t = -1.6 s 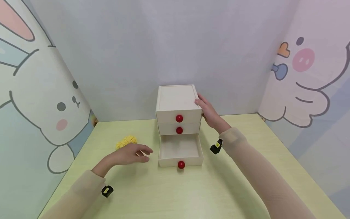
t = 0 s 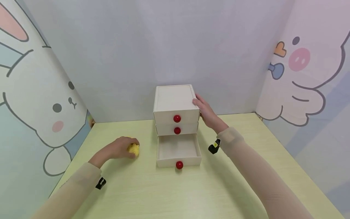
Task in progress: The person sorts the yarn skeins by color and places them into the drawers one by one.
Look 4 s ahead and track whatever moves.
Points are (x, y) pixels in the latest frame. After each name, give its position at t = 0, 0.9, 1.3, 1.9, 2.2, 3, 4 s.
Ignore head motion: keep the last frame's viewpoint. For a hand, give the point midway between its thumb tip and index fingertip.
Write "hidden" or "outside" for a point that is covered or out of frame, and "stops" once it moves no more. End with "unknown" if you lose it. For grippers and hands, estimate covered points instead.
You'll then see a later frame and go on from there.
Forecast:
yellow yarn skein: (133, 150) (159, 143) (173, 146) (185, 146) (189, 149) stops
left hand: (136, 153) (163, 148) (178, 150) (190, 150) (194, 152) (185, 150) (146, 134)

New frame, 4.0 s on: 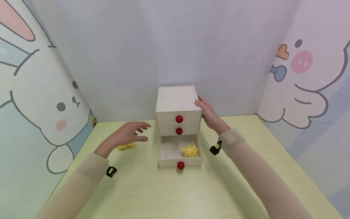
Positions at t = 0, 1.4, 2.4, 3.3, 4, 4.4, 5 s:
yellow yarn skein: (126, 145) (127, 142) (132, 140) (147, 140) (162, 142) (169, 144) (174, 148)
left hand: (148, 134) (128, 144) (133, 142) (148, 142) (164, 145) (172, 147) (177, 151)

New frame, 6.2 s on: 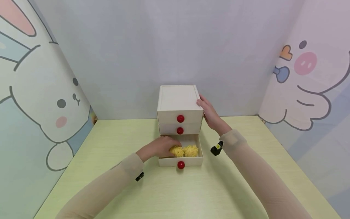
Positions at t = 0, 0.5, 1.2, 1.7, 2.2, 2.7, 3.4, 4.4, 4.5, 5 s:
white drawer with red knob: (180, 151) (180, 151) (180, 151) (180, 151) (180, 151) (181, 151) (181, 150) (180, 145) (180, 145) (180, 142)
left hand: (178, 155) (177, 149) (179, 156) (181, 173) (178, 175) (183, 172) (183, 165) (182, 156) (182, 155) (183, 150)

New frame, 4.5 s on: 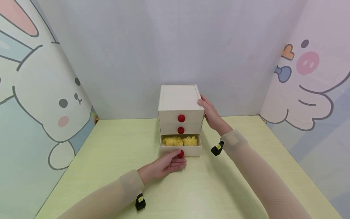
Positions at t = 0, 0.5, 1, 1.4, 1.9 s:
left hand: (183, 155) (183, 150) (183, 145) (183, 143) (183, 143)

